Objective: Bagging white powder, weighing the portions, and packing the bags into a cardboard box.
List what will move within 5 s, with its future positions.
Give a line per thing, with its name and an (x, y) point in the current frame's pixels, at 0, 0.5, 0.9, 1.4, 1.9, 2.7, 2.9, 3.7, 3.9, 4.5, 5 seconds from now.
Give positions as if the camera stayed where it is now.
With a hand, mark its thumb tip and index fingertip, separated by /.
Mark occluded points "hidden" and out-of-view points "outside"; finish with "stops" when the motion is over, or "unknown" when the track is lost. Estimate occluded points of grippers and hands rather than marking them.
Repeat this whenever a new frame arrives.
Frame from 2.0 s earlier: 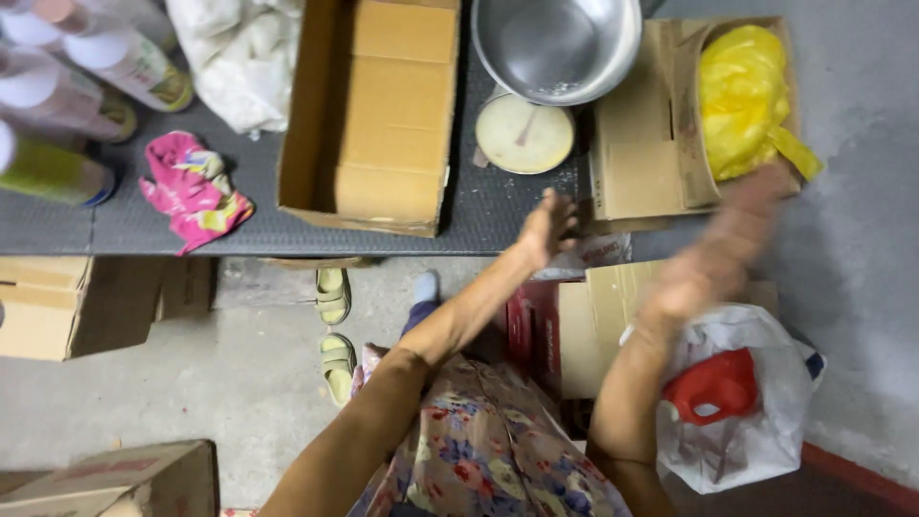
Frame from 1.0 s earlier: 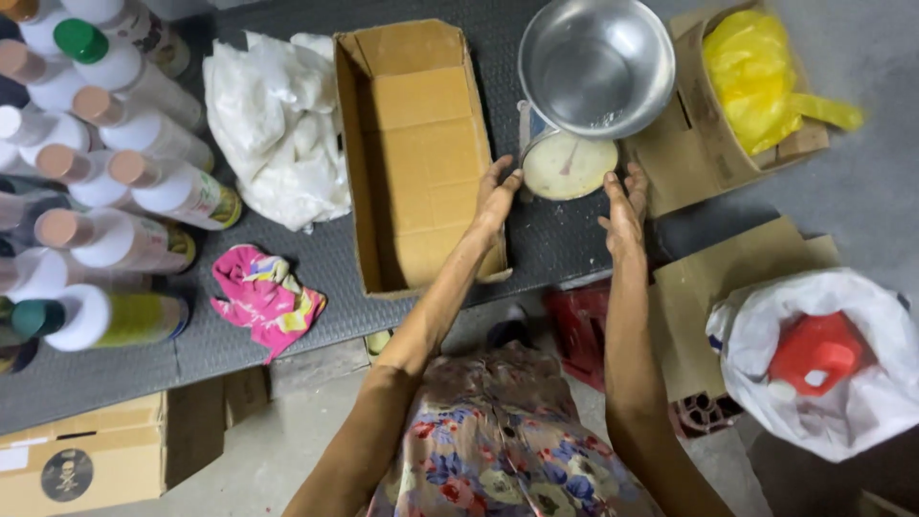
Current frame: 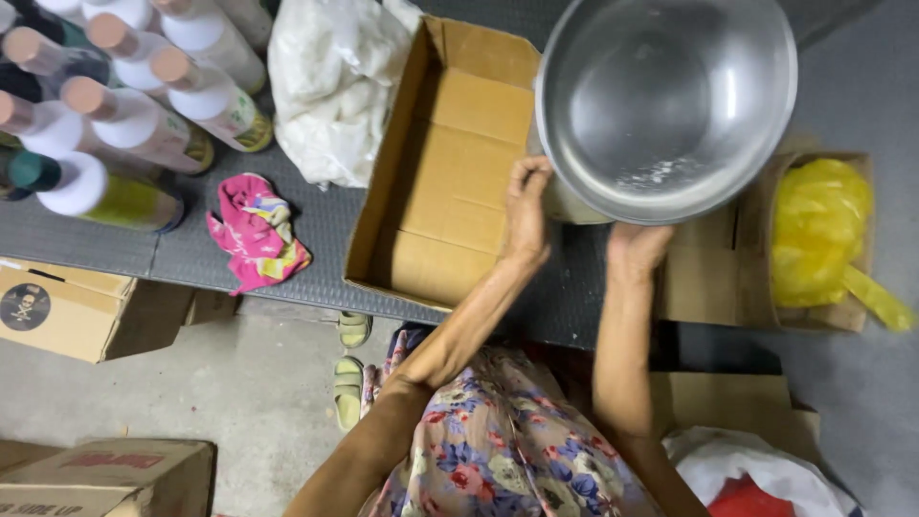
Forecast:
kitchen scale with steel bowl: (649, 122) (491, 86) (478, 77) (481, 86) (593, 95) outside outside outside stops
shallow cardboard tray box: (452, 169) (452, 169) (452, 169) (440, 181) (510, 159) (552, 11) outside (581, 3) outside outside (498, 33)
small bag of white powder: hidden (400, 9) (400, 9) (400, 9) (400, 9) (400, 9) (400, 9) (424, 82) (425, 154) (438, 160) (425, 147)
left hand: (546, 167)/(551, 165) (416, 122)/(427, 119) (414, 110)/(422, 114) (373, 179)/(360, 145) (431, 138)/(447, 108) (464, 35)/outside outside (434, 117)/(436, 111) (428, 193)/(449, 175) (424, 184)/(429, 144) (400, 153)/(404, 116)
right hand: (681, 194)/(668, 168) (519, 155)/(518, 134) (512, 141)/(510, 135) (513, 182)/(526, 179) (566, 199)/(571, 204) (597, 108)/(606, 106) (586, 99)/(590, 92) (586, 88)/(626, 92) (559, 85)/(605, 91) (538, 42)/(561, 57) (472, 98)/(487, 78)

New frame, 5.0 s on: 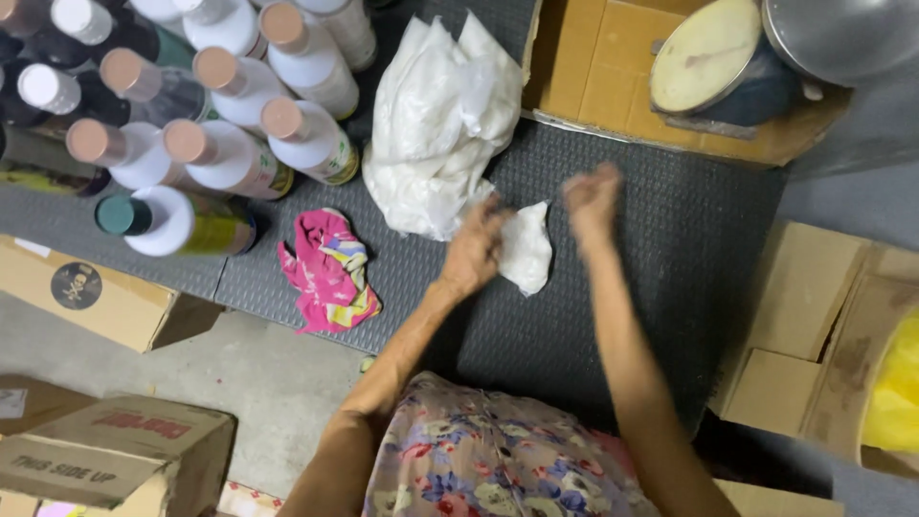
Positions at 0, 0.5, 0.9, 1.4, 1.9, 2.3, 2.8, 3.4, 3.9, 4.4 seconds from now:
small bag of white powder: (527, 248) (566, 257) (629, 266) (625, 267) (616, 299) (616, 299) (616, 299) hidden hidden hidden
small bag of white powder: (462, 93) (462, 93) (460, 123) (579, 261) (558, 303) (558, 303) (558, 303) hidden hidden hidden
left hand: (497, 247)/(511, 213) (450, 149)/(430, 75) (440, 165)/(434, 116) (578, 283)/(568, 247) (629, 291)/(656, 289) (782, 377)/(786, 321) (888, 493)/outside outside outside outside
right hand: (577, 185)/(596, 163) (570, 257)/(575, 240) (623, 280)/(653, 252) (585, 317)/(600, 286) (715, 401)/(770, 365) (775, 343)/(729, 306) outside outside outside outside

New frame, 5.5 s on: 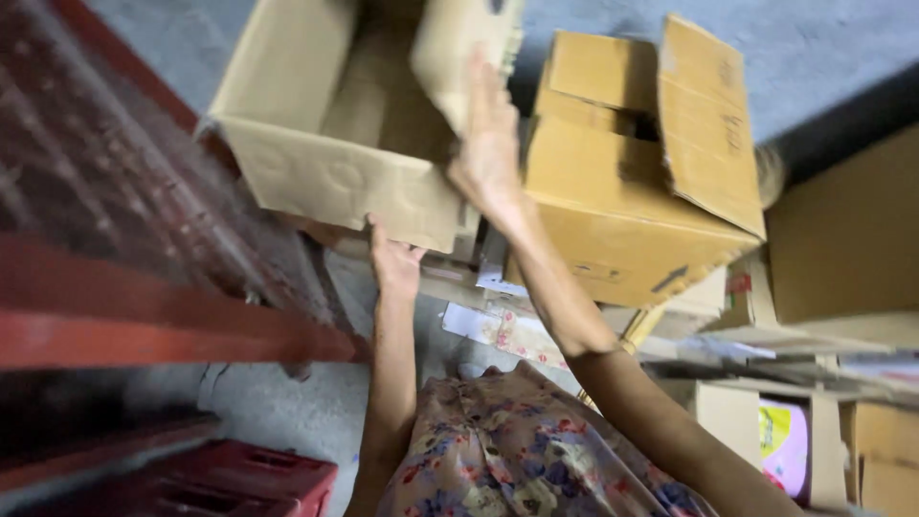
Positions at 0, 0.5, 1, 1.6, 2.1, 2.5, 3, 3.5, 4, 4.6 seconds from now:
large beige cardboard box: (366, 115) (367, 112) (383, 150) (383, 150) (383, 150) (383, 150) (383, 150) (383, 150) (396, 132) (397, 100)
orange-brown cardboard box with arrows: (639, 172) (639, 172) (637, 171) (626, 187) (637, 168) (640, 176) (684, 172) (665, 204) stops
stick broom: (635, 333) (635, 333) (635, 333) (635, 333) (699, 339) (745, 341) (729, 302) stops
left hand: (369, 218)/(388, 203) (383, 219)/(389, 211) (431, 269)/(439, 258) (600, 361)/(594, 351) (716, 382)/(708, 366) (753, 301)/(754, 291) (640, 307)/(594, 294) (499, 299)/(460, 284) (363, 343)/(339, 340) (269, 209)/(247, 198)
right hand: (475, 146)/(471, 59) (543, 191)/(557, 131) (841, 208)/(799, 179) (772, 184)/(780, 167) (840, 199)/(864, 162) (843, 164)/(837, 138) (871, 214)/(865, 175) (653, 294)/(656, 244) (439, 210)/(435, 156) (362, 90)/(387, 69)

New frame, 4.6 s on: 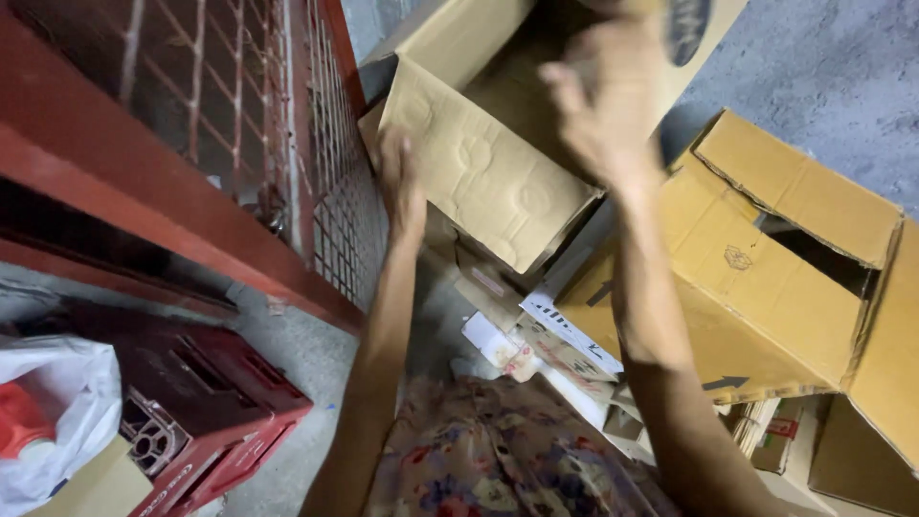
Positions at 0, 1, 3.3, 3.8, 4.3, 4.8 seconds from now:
large beige cardboard box: (538, 108) (573, 93) outside outside outside outside
left hand: (409, 141)/(391, 126) (411, 151)/(407, 139) outside outside outside outside
right hand: (552, 75)/(578, 68) (661, 216)/(648, 222) unknown

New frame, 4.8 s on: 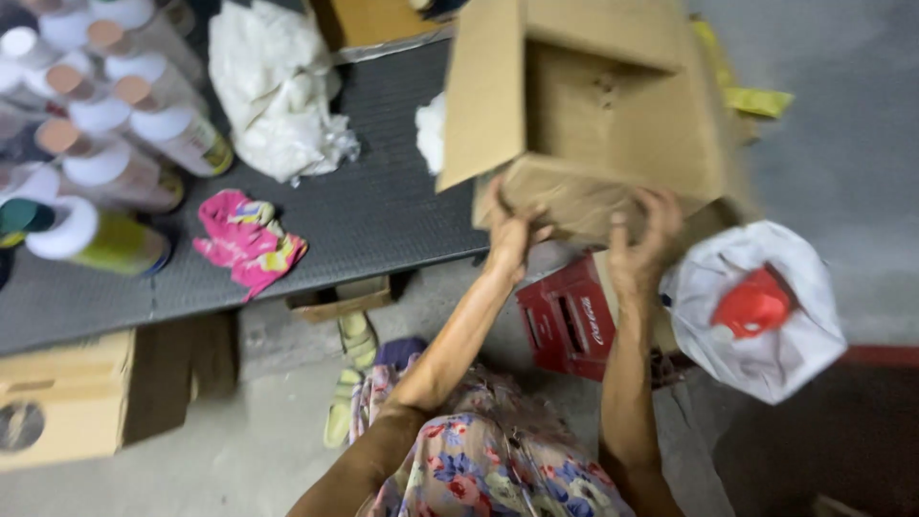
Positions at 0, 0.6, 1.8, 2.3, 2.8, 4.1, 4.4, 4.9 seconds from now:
small bag of white powder: (434, 122) (434, 122) (432, 142) (336, 219) (354, 143) (496, 189) (508, 97) (486, 50)
small bag of white powder: (432, 149) (432, 149) (421, 166) (331, 238) (339, 154) (479, 184) (486, 97) (470, 66)
large beige cardboard box: (589, 115) (607, 106) (601, 116) (567, 140) (518, 130) (497, 92) (501, 108) (506, 99)
left hand: (528, 210)/(497, 180) (456, 201)/(448, 186) (396, 116)/(408, 125) (288, 184)/(304, 189) (303, 83)/(328, 85) (438, 4)/outside (432, 60)/outside (427, 59)/outside
right hand: (626, 214)/(648, 196) (545, 127)/(577, 101) (506, 167)/(526, 149) (456, 212)/(474, 196) (411, 205)/(443, 117) (510, 169)/(502, 165) (518, 87)/(520, 78) (491, 103)/(486, 68)

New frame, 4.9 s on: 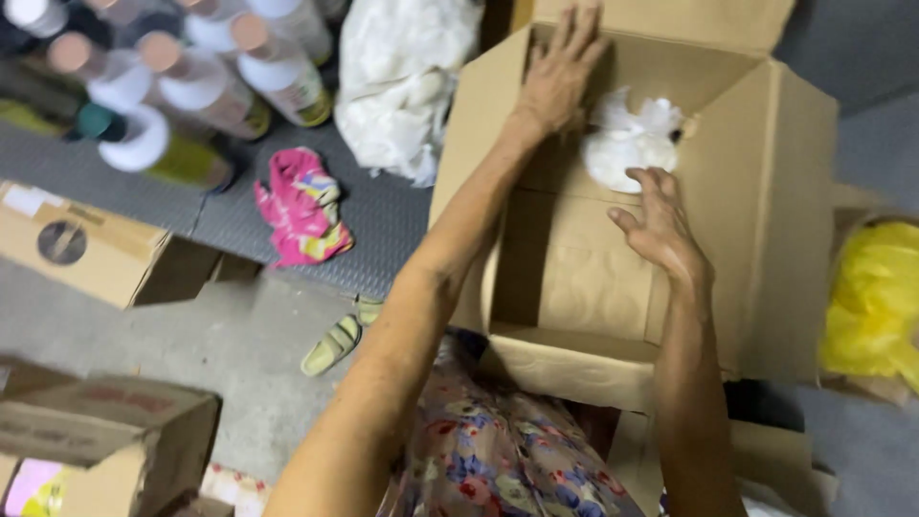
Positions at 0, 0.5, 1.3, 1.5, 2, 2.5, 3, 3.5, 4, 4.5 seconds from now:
small bag of white powder: (643, 152) (639, 148) (664, 165) stops
small bag of white powder: (615, 158) (606, 160) (633, 163) stops
large beige cardboard box: (632, 208) (645, 223) stops
knotted bag of white powder: hidden (405, 41) (405, 41) (404, 42) (395, 59) (362, 105) (561, 165) (590, 161) (591, 169) (619, 160)
knotted bag of white powder: hidden (380, 142) (380, 142) (376, 137) (377, 148) (368, 163) (358, 176) (415, 141) (491, 146) (567, 165)
left hand: (575, 114)/(602, 36) (453, 151)/(459, 114) (376, 194)/(390, 158) (377, 190)/(385, 160) (374, 180)/(375, 164) (369, 185)/(376, 166) (356, 141)/(358, 137) (410, 107)/(416, 107) (505, 121)/(509, 121) (591, 147)/(599, 133)
right hand: (611, 212)/(632, 169) (598, 195)/(608, 159) (432, 69)/(448, 52) (438, 51)/(444, 50) (403, 59)/(427, 56) (350, 53)/(367, 43) (580, 115)/(598, 92) (623, 145)/(635, 127) (594, 121)/(594, 99) (618, 192)/(640, 128)

